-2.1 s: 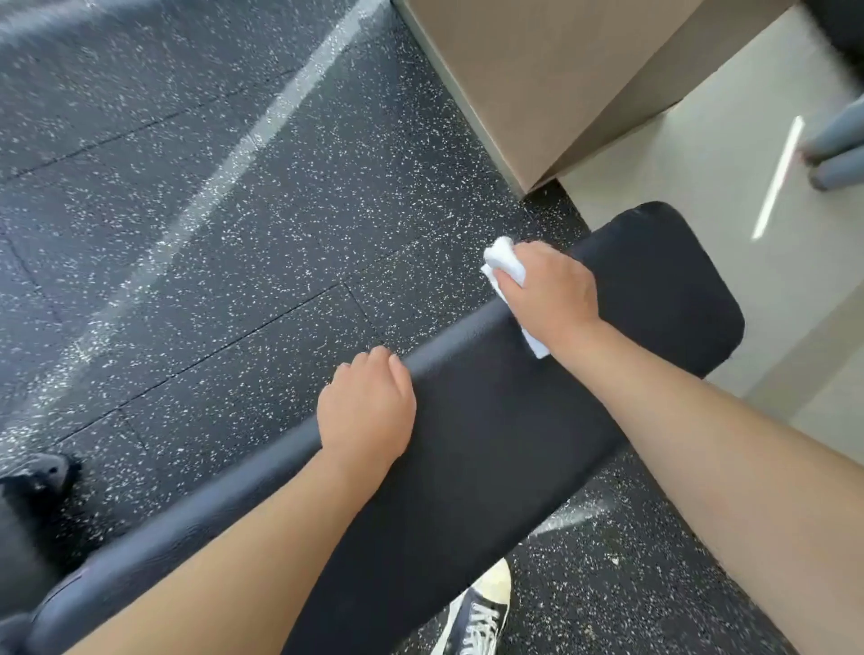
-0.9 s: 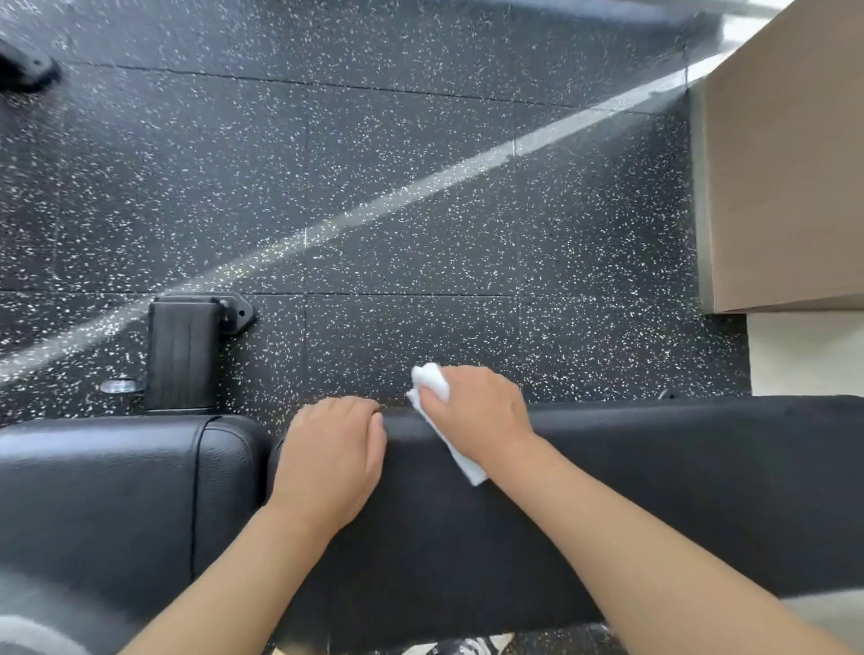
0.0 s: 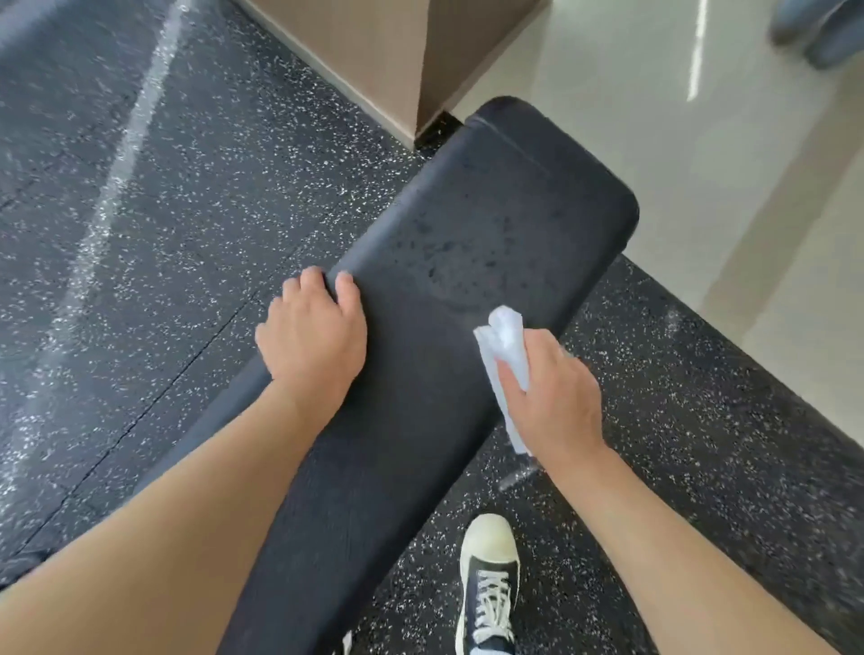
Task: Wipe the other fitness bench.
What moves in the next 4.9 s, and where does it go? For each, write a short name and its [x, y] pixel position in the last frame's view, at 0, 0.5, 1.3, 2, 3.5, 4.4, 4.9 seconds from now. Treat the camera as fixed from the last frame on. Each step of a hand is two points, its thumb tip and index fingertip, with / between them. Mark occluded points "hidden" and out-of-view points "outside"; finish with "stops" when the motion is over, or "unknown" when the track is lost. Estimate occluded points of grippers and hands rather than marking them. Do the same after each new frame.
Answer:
white towel: [504, 365] [399, 349] [521, 359] [390, 359] [362, 255] [489, 288] [380, 341]
left hand: [337, 278]/[327, 293] [318, 277]/[316, 305] stops
right hand: [507, 350]/[524, 358] [421, 354]/[431, 362] [522, 349]/[539, 363] [401, 367]/[419, 374] [369, 266]/[385, 269] [494, 270]/[509, 289] [391, 338]/[404, 359]

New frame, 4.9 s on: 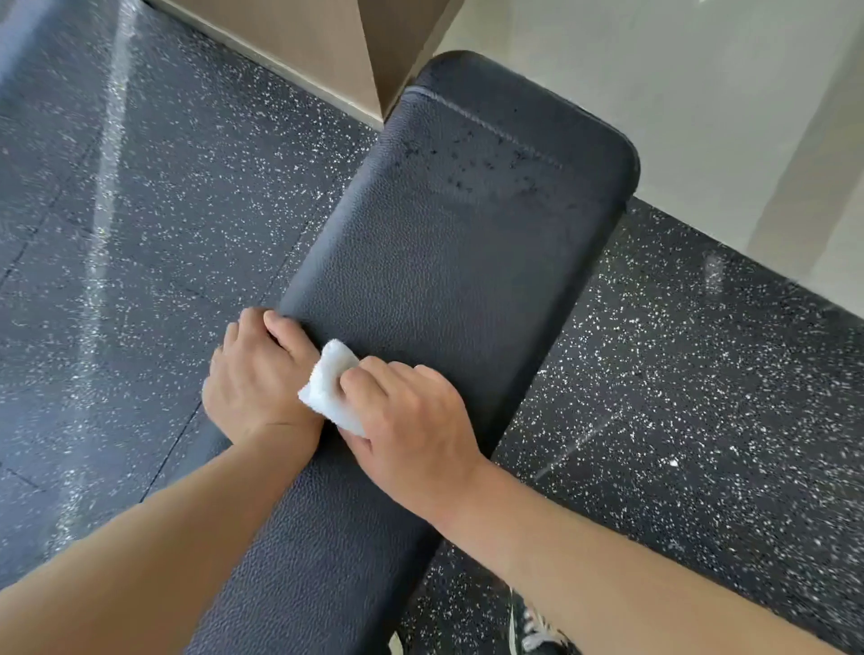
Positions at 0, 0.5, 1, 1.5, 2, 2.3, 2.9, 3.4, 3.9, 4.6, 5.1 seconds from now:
white towel: [331, 388] [450, 287] [363, 398] [273, 474] [555, 209] [433, 366] [326, 89] [508, 178] [404, 223] [292, 211] [117, 501]
left hand: [263, 320]/[277, 342] [263, 317]/[276, 334] [290, 356]/[259, 317] [269, 340]/[281, 311] [302, 213]/[297, 235] [304, 210]/[297, 245] [305, 206]/[319, 241] [297, 216]/[322, 244] [299, 218]/[326, 241] [249, 316]/[278, 356] [100, 564]/[126, 599]
right hand: [342, 382]/[365, 402] [427, 271]/[456, 267] [335, 393]/[354, 366] [285, 482]/[292, 463] [552, 190]/[565, 196] [443, 351]/[461, 365] [349, 94]/[331, 85] [514, 156]/[532, 179] [412, 216]/[435, 227] [279, 210]/[304, 212] [108, 516]/[117, 490]

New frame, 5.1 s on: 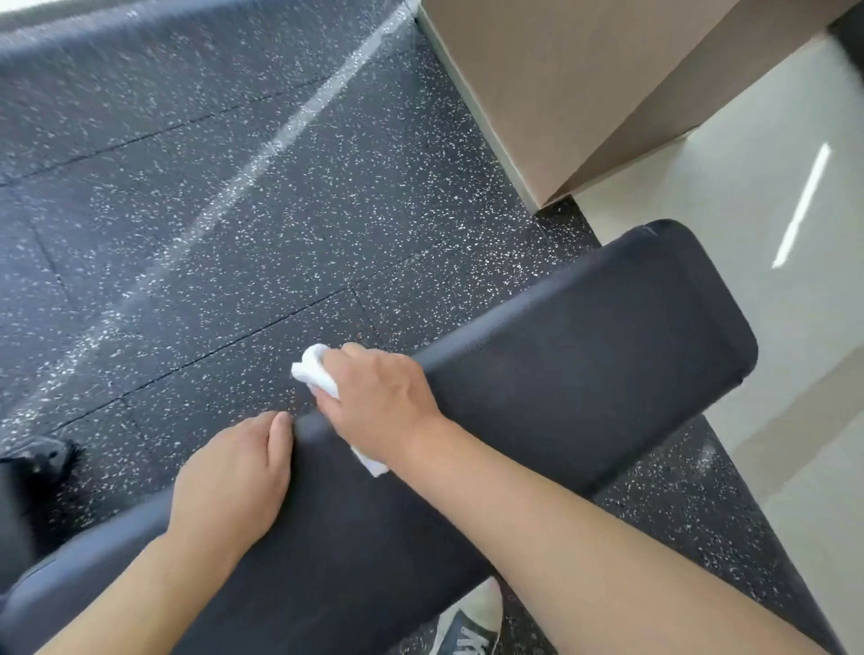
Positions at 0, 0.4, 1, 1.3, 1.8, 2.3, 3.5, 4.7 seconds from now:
white towel: [321, 378] [381, 362] [225, 462] [228, 457] [475, 318] [438, 308] [705, 252] [628, 213]
left hand: [272, 418]/[275, 458] [117, 527]/[132, 516] [69, 556]/[84, 531] [143, 528]/[152, 506] [354, 393]/[349, 394] [444, 346]/[430, 353] [620, 227]/[610, 256] [628, 226]/[604, 247]
right hand: [314, 386]/[321, 370] [362, 346]/[388, 356] [189, 441]/[219, 441] [214, 436]/[229, 442] [455, 302]/[475, 309] [441, 305]/[433, 308] [709, 242]/[712, 256] [625, 211]/[643, 214]

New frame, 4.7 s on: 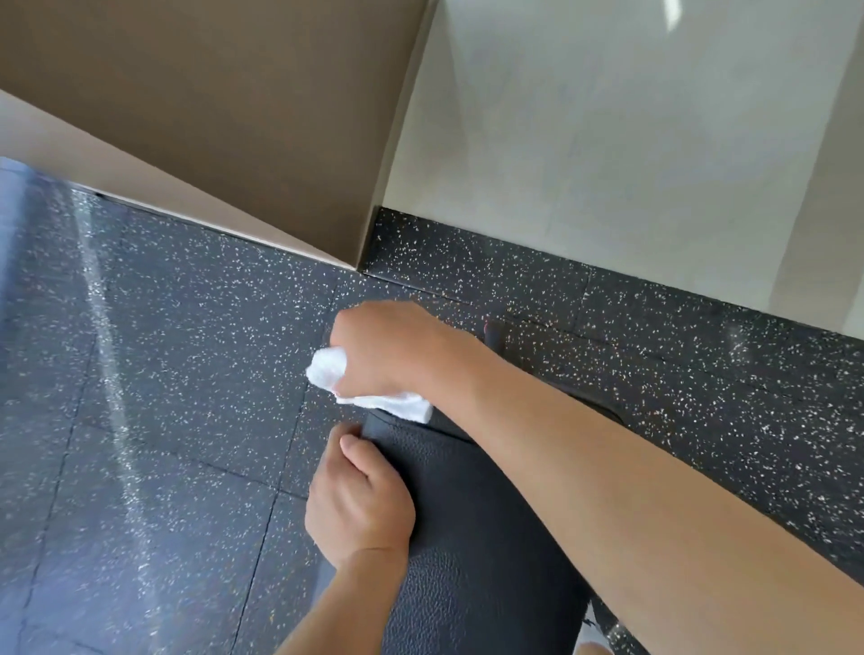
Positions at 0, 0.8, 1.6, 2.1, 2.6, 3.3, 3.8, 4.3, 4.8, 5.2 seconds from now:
white towel: [348, 385] [423, 350] [604, 416] [625, 535] [641, 471] [633, 510] [631, 437] [574, 637] [590, 557] outside
left hand: [341, 446]/[365, 428] [338, 447]/[363, 434] [434, 466]/[433, 403] [518, 513]/[530, 448] [516, 511]/[529, 444] [515, 508]/[531, 441] [515, 508]/[527, 439] [494, 576]/[501, 511] outside outside
right hand: [346, 378]/[367, 363] [389, 335]/[384, 314] [610, 397]/[610, 401] [643, 514]/[648, 509] [662, 443]/[645, 434] [650, 479]/[649, 464] [658, 411]/[640, 398] [600, 613]/[588, 589] [617, 545]/[602, 524] outside

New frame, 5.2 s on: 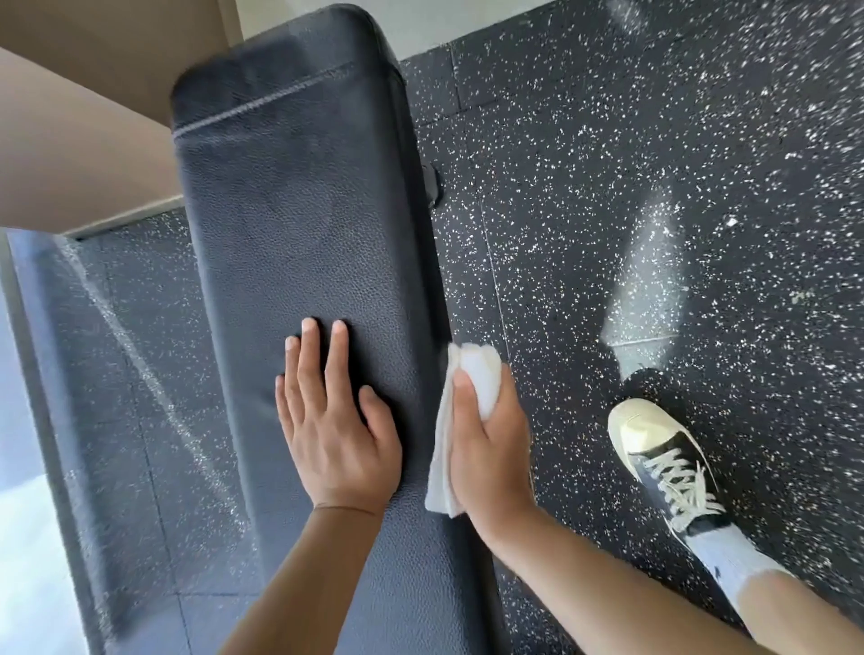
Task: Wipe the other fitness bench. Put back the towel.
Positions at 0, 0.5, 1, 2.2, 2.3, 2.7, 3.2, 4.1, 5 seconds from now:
white towel: [459, 412] [478, 489] [499, 584] outside outside hidden hidden hidden hidden
left hand: [361, 388]/[332, 326] [349, 445]/[324, 392] outside/[387, 652] outside outside unknown
right hand: [462, 372]/[457, 361] [482, 447]/[476, 447] [501, 547]/[496, 544] outside outside unknown

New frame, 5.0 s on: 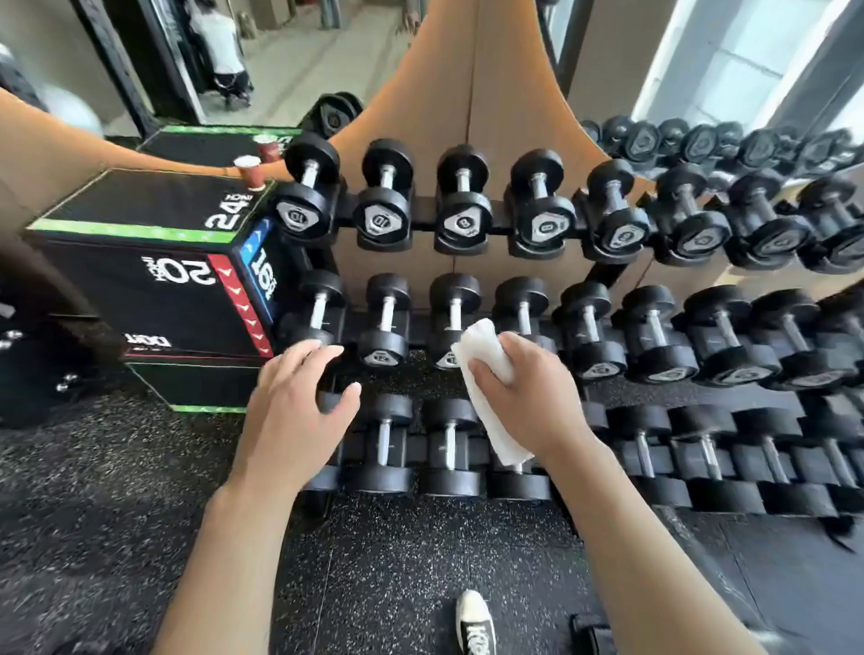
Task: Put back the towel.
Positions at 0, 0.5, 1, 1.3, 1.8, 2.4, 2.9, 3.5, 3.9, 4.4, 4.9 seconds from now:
white towel: [486, 385] [395, 301] [278, 275] [191, 276] [41, 268] [58, 218] [108, 195] [123, 201] [140, 210] [144, 213] [154, 211]
left hand: [351, 386]/[337, 351] [288, 323]/[270, 299] [176, 299]/[155, 279] [85, 301]/[67, 282] outside outside [22, 197]/[20, 188] [61, 199]/[71, 191] [101, 212]/[111, 205] [126, 220]/[136, 212] [141, 221]/[138, 218]
right hand: [480, 360]/[512, 378] [381, 281]/[410, 291] [262, 258]/[291, 262] [179, 261]/[208, 264] [29, 250]/[57, 252] [46, 203]/[72, 209] [104, 183]/[122, 188] [126, 193]/[134, 198] [145, 205]/[148, 206] [152, 215]/[158, 209] [165, 215]/[167, 212]

